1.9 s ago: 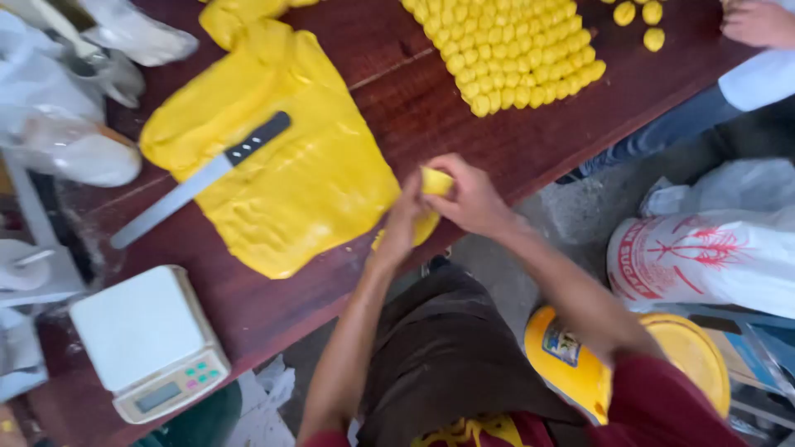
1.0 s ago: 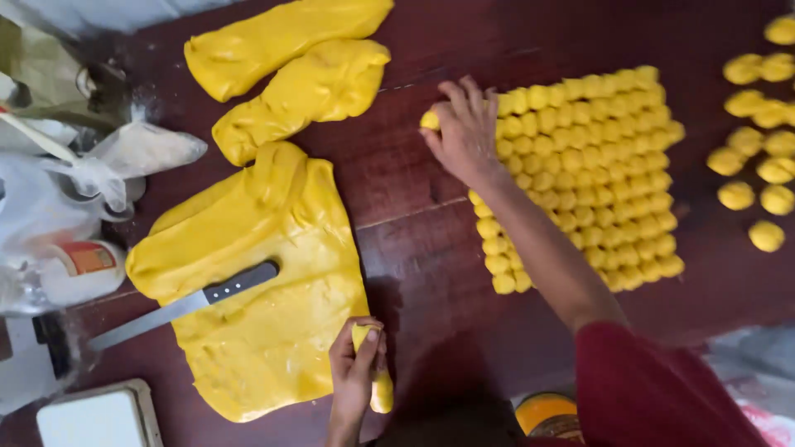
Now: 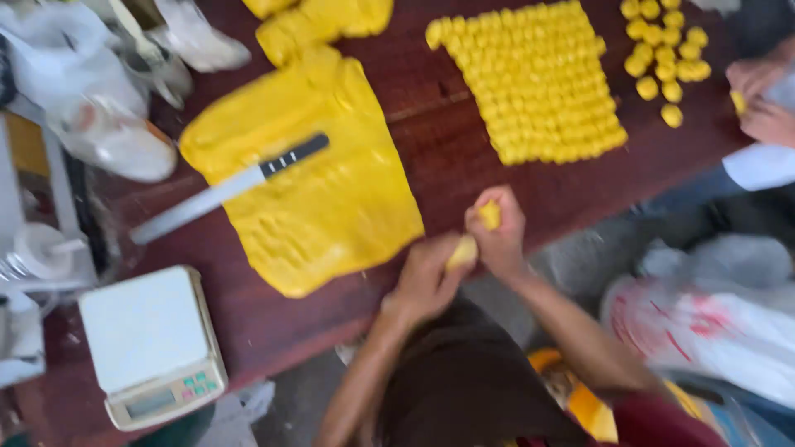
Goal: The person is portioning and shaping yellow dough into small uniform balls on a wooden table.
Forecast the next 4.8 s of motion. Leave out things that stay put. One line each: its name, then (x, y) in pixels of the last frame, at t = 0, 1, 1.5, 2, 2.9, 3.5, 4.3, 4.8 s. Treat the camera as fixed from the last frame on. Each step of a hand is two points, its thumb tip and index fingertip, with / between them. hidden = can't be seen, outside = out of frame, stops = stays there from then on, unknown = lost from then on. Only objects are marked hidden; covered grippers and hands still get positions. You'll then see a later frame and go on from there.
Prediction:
short yellow dough rope: (460, 255) (447, 205) (469, 246) (433, 178) (485, 275) (485, 159) (514, 253) (492, 214)
small yellow dough ball: (489, 216) (436, 44) stops
small yellow dough ball: hidden hidden (495, 212) (448, 61) (439, 56) stops
small yellow dough ball: hidden hidden hidden hidden (500, 228) (454, 77) hidden hidden
left hand: (470, 262)/(470, 254) (447, 185)/(437, 149) (483, 262)/(487, 249) (437, 167)/(437, 161) (502, 282)/(506, 275) (495, 176)/(473, 139) (493, 263)/(505, 238) (483, 234)/(468, 199)
right hand: (468, 218)/(478, 211) (447, 201)/(449, 184) (471, 211)/(481, 205) (454, 44)/(462, 23) (494, 221)/(505, 219) (451, 73)/(463, 51) (516, 255)/(524, 237) (458, 240)/(472, 202)

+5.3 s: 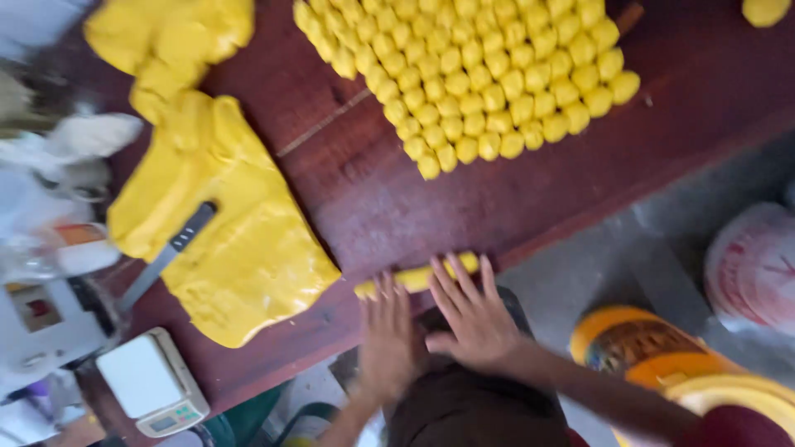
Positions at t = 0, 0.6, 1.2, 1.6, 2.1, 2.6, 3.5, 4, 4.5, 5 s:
short yellow dough rope: (416, 278) (424, 285) (320, 429) (297, 379) (297, 221) (278, 268) (292, 240) (296, 240) (313, 299) (280, 318)
small yellow dough ball: hidden hidden hidden (401, 253) (369, 76) (363, 84) (363, 84) (363, 84) (363, 84) hidden
small yellow dough ball: hidden hidden hidden hidden hidden hidden (381, 159) (391, 147) (380, 108) (378, 105)
left hand: (419, 330)/(397, 284) (433, 316)/(410, 273) (333, 432)/(327, 403) (314, 377)/(308, 372) (306, 210)/(309, 206) (276, 249)/(239, 205) (298, 217)/(305, 200) (294, 218)/(299, 204) (300, 276)/(303, 261) (289, 327)/(291, 282)
right hand: (425, 347)/(428, 272) (459, 282)/(461, 257) (312, 431)/(309, 425) (380, 256)/(390, 249) (349, 97)/(354, 60) (278, 280)/(258, 225) (351, 136)/(364, 137) (372, 151)/(364, 127) (356, 109)/(364, 100) (264, 329)/(255, 310)

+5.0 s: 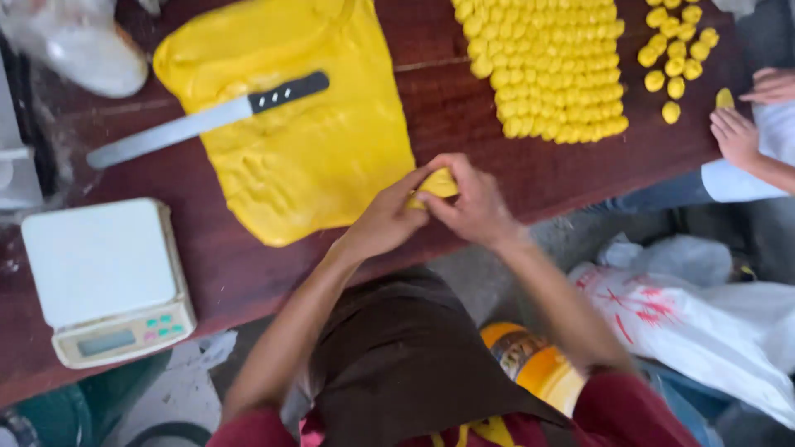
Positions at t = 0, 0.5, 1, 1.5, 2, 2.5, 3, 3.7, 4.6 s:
short yellow dough rope: (431, 189) (546, 222) (427, 181) (397, 219) (495, 145) (435, 154) (385, 227) (423, 158) (373, 151)
small yellow dough ball: hidden (507, 186) (492, 79) (492, 79) (492, 79) (492, 79) hidden hidden hidden
left hand: (424, 205)/(431, 164) (553, 229)/(573, 216) (434, 168)/(424, 144) (398, 239)/(401, 204) (509, 157)/(513, 136) (397, 140)/(436, 134) (375, 245)/(382, 214) (431, 163)/(430, 174) (393, 156)/(377, 143)
right hand: (426, 189)/(434, 163) (511, 174)/(517, 174) (486, 99)/(513, 65) (384, 224)/(391, 204) (485, 172)/(497, 166) (462, 154)/(462, 117) (371, 232)/(377, 215) (504, 121)/(520, 105) (476, 75)/(494, 34)

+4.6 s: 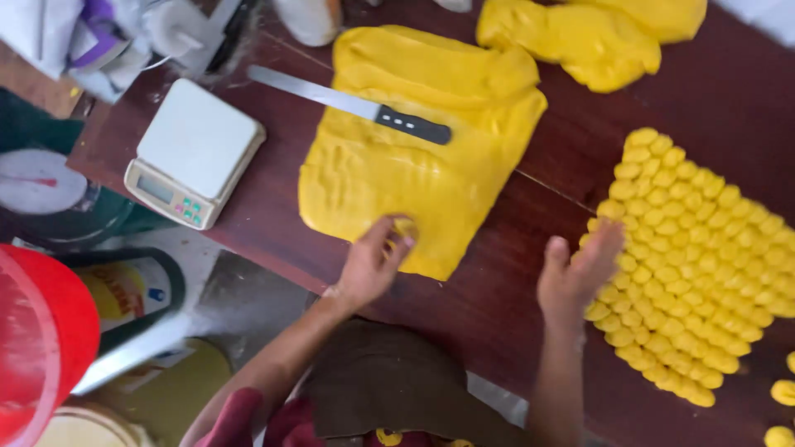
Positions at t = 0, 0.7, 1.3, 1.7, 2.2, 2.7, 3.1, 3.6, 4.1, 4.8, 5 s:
long thick yellow dough strip: (435, 68) (429, 77) (426, 83) (466, 135) (467, 327) (463, 308) (464, 304) (466, 324) (479, 332) (467, 331) (470, 321)
left hand: (413, 245)/(412, 225) (338, 56)/(324, 17) (369, 84)/(348, 57) (353, 86)/outside (369, 345)/(398, 332) (513, 393)/(514, 384) (492, 382)/(501, 376) (399, 326)/(403, 303) (446, 342)/(440, 322) (466, 406)/(490, 363) (469, 403)/(498, 352)
right hand: (553, 240)/(603, 220) (494, 94)/(512, 95) (482, 86)/(509, 62) (596, 220)/(646, 208) (522, 390)/(550, 384) (524, 380)/(541, 380) (528, 374)/(541, 368) (511, 370)/(530, 378) (525, 370)/(545, 370) (467, 370)/(505, 352) (484, 360)/(512, 340)

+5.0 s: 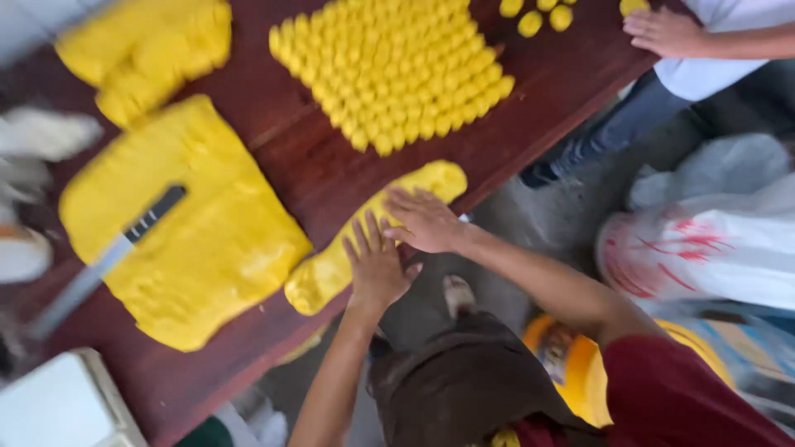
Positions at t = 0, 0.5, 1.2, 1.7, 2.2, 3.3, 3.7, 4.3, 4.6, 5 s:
long thick yellow dough strip: (373, 233) (363, 243) (358, 229) (372, 240) (368, 240) (401, 246) (385, 228) (399, 231) (393, 228) (378, 232)
left hand: (423, 264)/(387, 218) (431, 252)/(395, 216) (423, 229)/(408, 197) (430, 214)/(428, 188) (426, 210)/(407, 184) (398, 255)/(391, 222) (393, 235)/(360, 200) (369, 300)/(332, 273) (352, 277)/(328, 259) (336, 262)/(314, 256)
right hand: (391, 234)/(388, 203) (406, 202)/(409, 192) (426, 187)/(424, 181) (442, 194)/(439, 188) (424, 194)/(424, 184) (407, 232)/(413, 225) (376, 207)/(391, 201) (370, 272)/(355, 241) (330, 248)/(351, 240) (316, 253)/(321, 235)

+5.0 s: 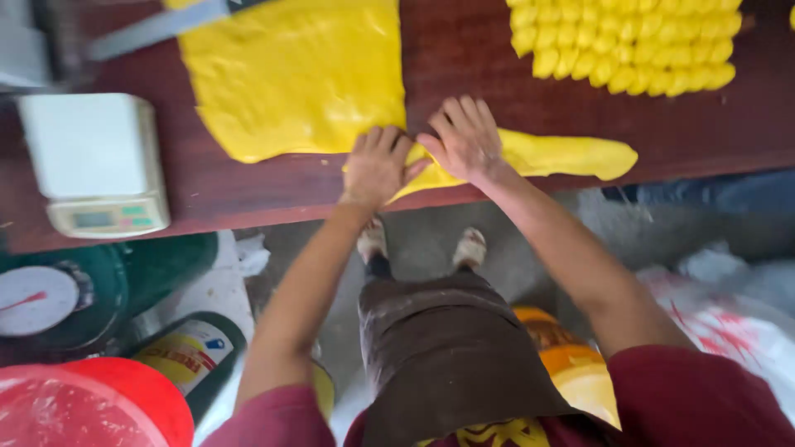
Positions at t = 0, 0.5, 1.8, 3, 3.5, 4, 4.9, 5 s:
long thick yellow dough strip: (491, 158) (506, 148) (497, 152) (509, 156) (498, 147) (496, 135) (504, 121) (503, 92)
left hand: (428, 162)/(409, 142) (427, 179)/(409, 154) (440, 172)/(424, 141) (414, 195)/(402, 166) (525, 164)/(531, 117) (564, 143)/(562, 97) (611, 109)/(621, 58) (610, 46)/outside
right hand: (415, 140)/(432, 124) (406, 138)/(425, 143) (440, 154)/(451, 135) (488, 138)/(510, 129) (582, 102)/(606, 82) (580, 113)/(598, 95) (619, 85)/(660, 47) (646, 19)/outside

